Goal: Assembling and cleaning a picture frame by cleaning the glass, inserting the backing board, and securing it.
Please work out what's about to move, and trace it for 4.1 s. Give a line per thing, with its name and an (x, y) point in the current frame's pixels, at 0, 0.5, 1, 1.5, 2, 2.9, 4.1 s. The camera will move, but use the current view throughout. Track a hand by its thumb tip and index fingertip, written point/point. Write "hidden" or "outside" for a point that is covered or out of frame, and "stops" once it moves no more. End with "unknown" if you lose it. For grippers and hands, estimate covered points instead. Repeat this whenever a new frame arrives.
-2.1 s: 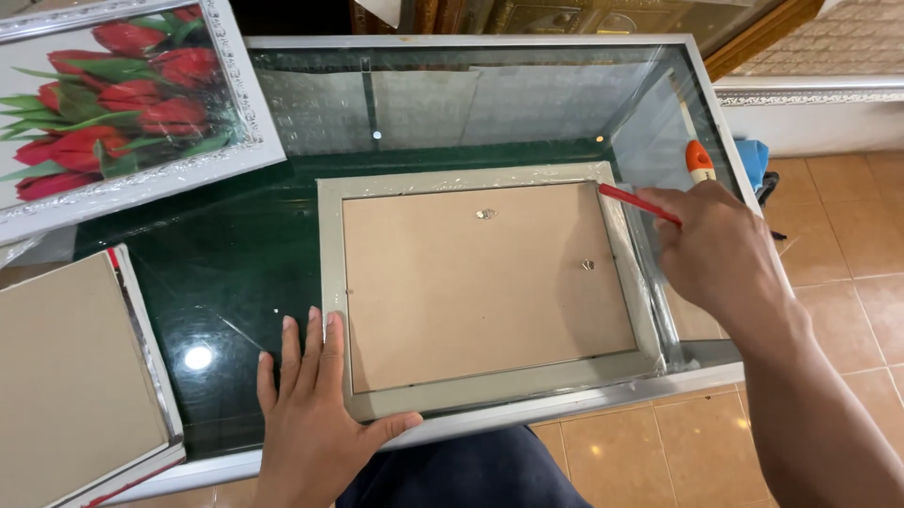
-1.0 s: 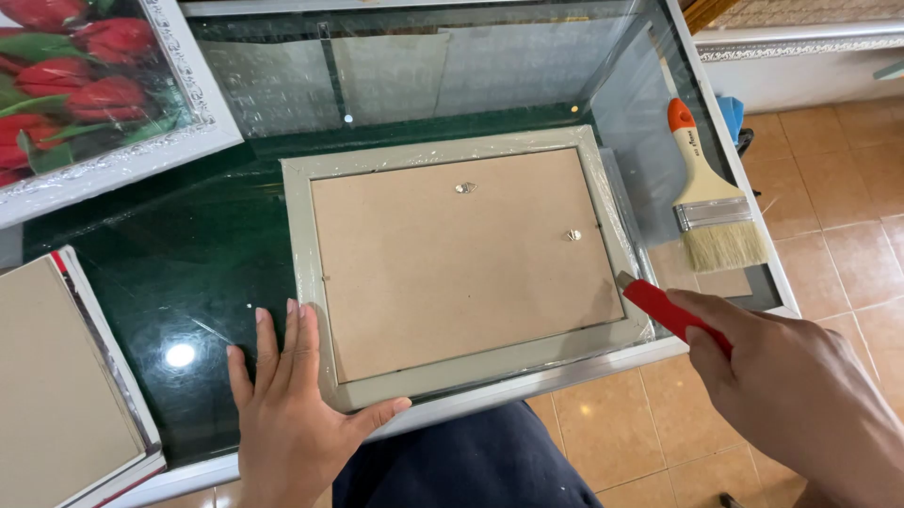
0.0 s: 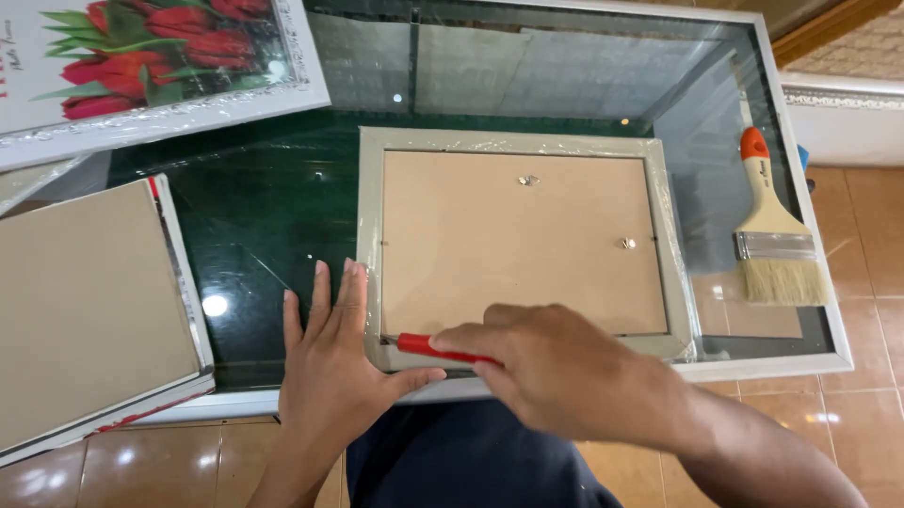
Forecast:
red utility knife: (445, 349) (709, 324) (706, 194) (710, 268) (620, 284) (443, 299) (699, 239)
right hand: (485, 372)/(438, 339) (755, 333)/(702, 321) (727, 219)/(716, 184) (726, 286)/(714, 253) (645, 295)/(633, 264) (472, 306)/(438, 279) (712, 255)/(703, 223)

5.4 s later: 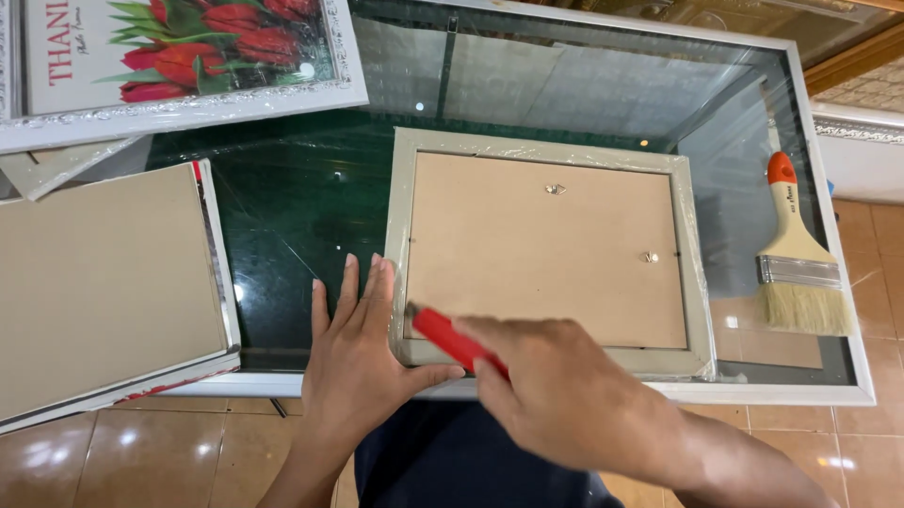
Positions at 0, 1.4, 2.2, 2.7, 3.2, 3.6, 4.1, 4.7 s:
red utility knife: (459, 343) (630, 332) (692, 202) (477, 165) (710, 195) (727, 242) (794, 380) (717, 161)
left hand: (460, 376)/(379, 261) (460, 389)/(384, 272) (419, 175)/(406, 135) (410, 124)/(422, 104) (424, 142)/(424, 109) (436, 141)/(426, 105) (438, 138)/(427, 108) (442, 141)/(438, 132)
right hand: (479, 357)/(452, 323) (632, 333)/(593, 316) (708, 224)/(696, 187) (515, 194)/(486, 172) (739, 230)/(717, 203) (732, 268)/(733, 234) (806, 387)/(800, 349) (662, 203)/(667, 187)

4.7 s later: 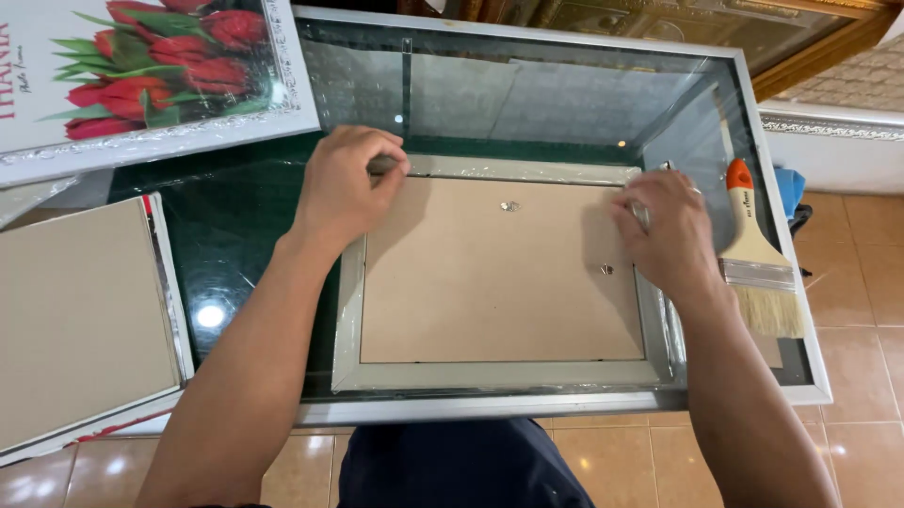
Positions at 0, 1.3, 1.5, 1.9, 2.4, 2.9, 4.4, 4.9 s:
red utility knife: (667, 171) (708, 183) stops
left hand: (395, 160)/(390, 152) (382, 213)/(368, 214) (353, 259)/(332, 263) (350, 266)/(337, 271) (353, 268)/(345, 275) (386, 367)/(391, 359) (345, 248)/(333, 259) (406, 182)/(404, 179)
right hand: (620, 212)/(624, 196) (612, 233)/(626, 242) (620, 261)/(638, 265) (637, 262)/(643, 264) (627, 265)/(637, 269) (598, 353)/(591, 349) (625, 238)/(634, 244) (571, 189)/(571, 180)

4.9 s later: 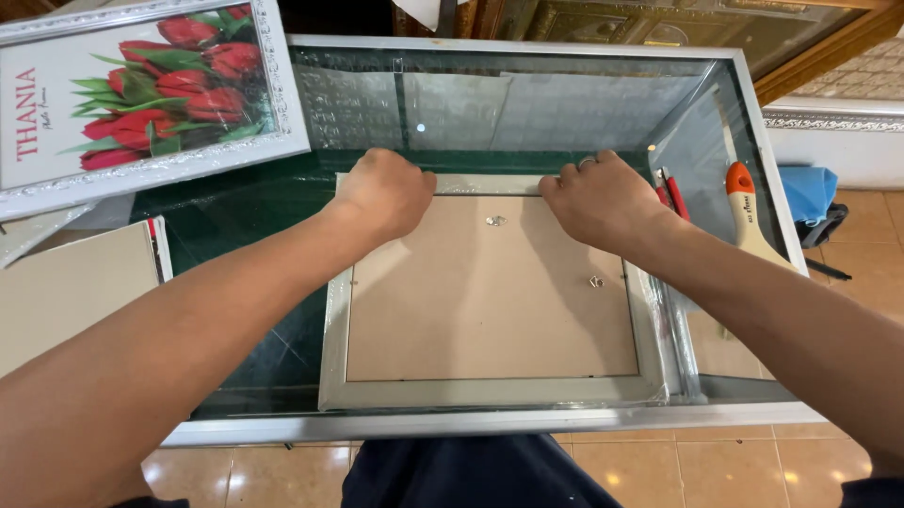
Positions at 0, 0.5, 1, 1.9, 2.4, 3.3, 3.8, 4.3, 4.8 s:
brown backing board with hangers: (490, 285) (490, 285) (490, 285) (493, 291) (487, 286) (519, 278) (545, 206) (581, 359) (552, 16)
left hand: (407, 198)/(405, 195) (391, 210)/(365, 206) (367, 289)/(343, 281) (375, 293)/(347, 282) (370, 289)/(347, 280) (374, 286)/(336, 252) (379, 229)/(395, 190) (360, 298)/(362, 297) (374, 55)/(347, 41)
right hand: (573, 202)/(572, 193) (598, 221)/(615, 221) (596, 291)/(619, 294) (618, 295)/(626, 289) (601, 288)/(613, 288) (666, 253)/(653, 227) (678, 234)/(679, 194) (767, 329)/(753, 315) (689, 62)/(710, 35)

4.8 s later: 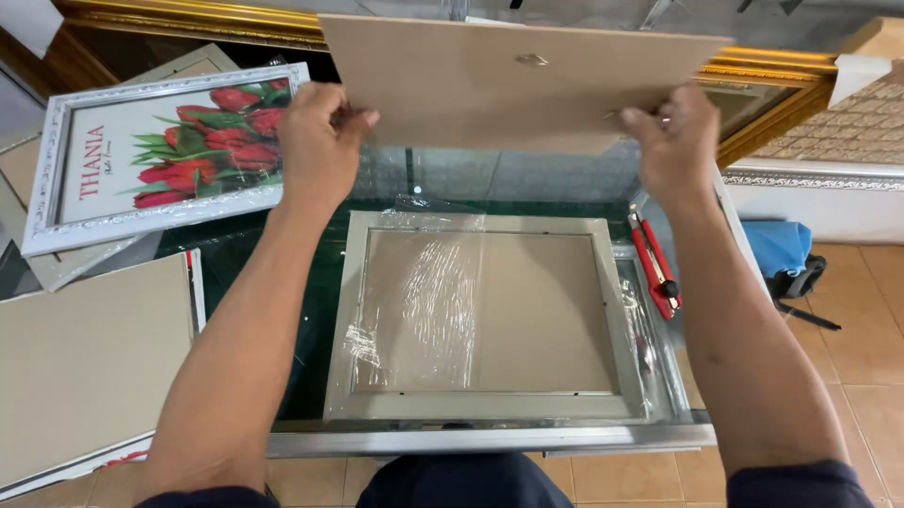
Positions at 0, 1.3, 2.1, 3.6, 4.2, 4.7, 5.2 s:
brown backing board with hangers: (508, 87) (462, 168) stops
clear plastic film: (424, 303) (404, 315) (468, 159) (465, 172) (464, 184) stops
beige paper insert sheet: (483, 310) (483, 310) (483, 310) (483, 310) (483, 310) (471, 323) (692, 237)
left hand: (374, 120)/(353, 110) (340, 320)/(329, 318) (363, 162)/(336, 141) (417, 228)/(405, 196) (416, 260)/(401, 244) (425, 269)/(404, 244) (381, 372)/(340, 239)
right hand: (628, 119)/(640, 98) (396, 314)/(324, 293) (591, 125)/(611, 100) (526, 224)/(521, 186) (534, 263)/(535, 245) (538, 267)/(555, 242) (773, 356)/(769, 344)

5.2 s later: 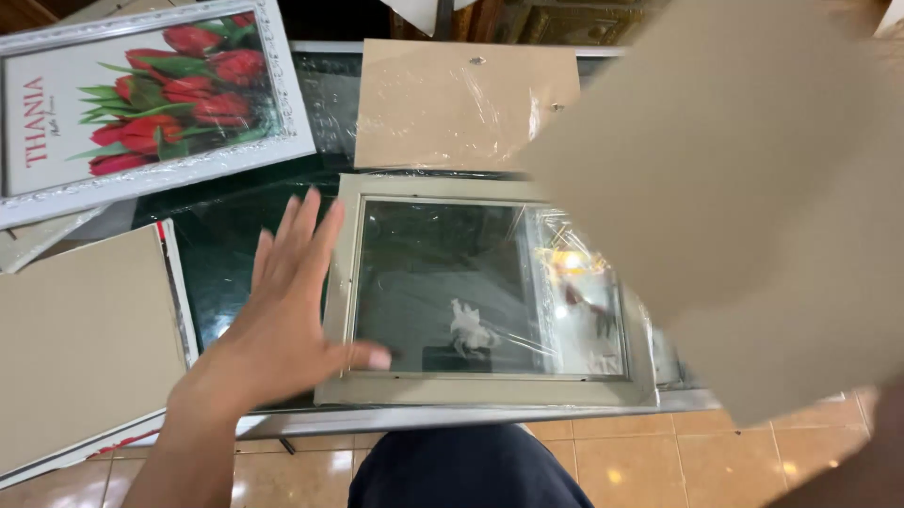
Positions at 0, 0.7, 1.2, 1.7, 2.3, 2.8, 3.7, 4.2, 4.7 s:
paintbrush with orange tip: (752, 256) (752, 256) (752, 256) (752, 256) (712, 193) (519, 220) (350, 270) (760, 336) (445, 350)
beige paper insert sheet: (734, 198) (584, 489) hidden hidden hidden hidden hidden hidden hidden
left hand: (393, 353)/(339, 205) (412, 420)/(343, 305) (413, 418)/(340, 308) (408, 423)/(329, 317) (418, 432)/(337, 316) (422, 425)/(338, 315) (417, 422)/(315, 311) (415, 420)/(340, 319) (421, 417)/(311, 310)
right hand: (805, 325)/(801, 311) (609, 504)/(605, 494) outside/(693, 503) (775, 297)/(830, 256) (640, 246)/(720, 168) (491, 304)/(492, 202) (339, 354)/(320, 257) (695, 390)/(709, 306) (446, 410)/(423, 315)

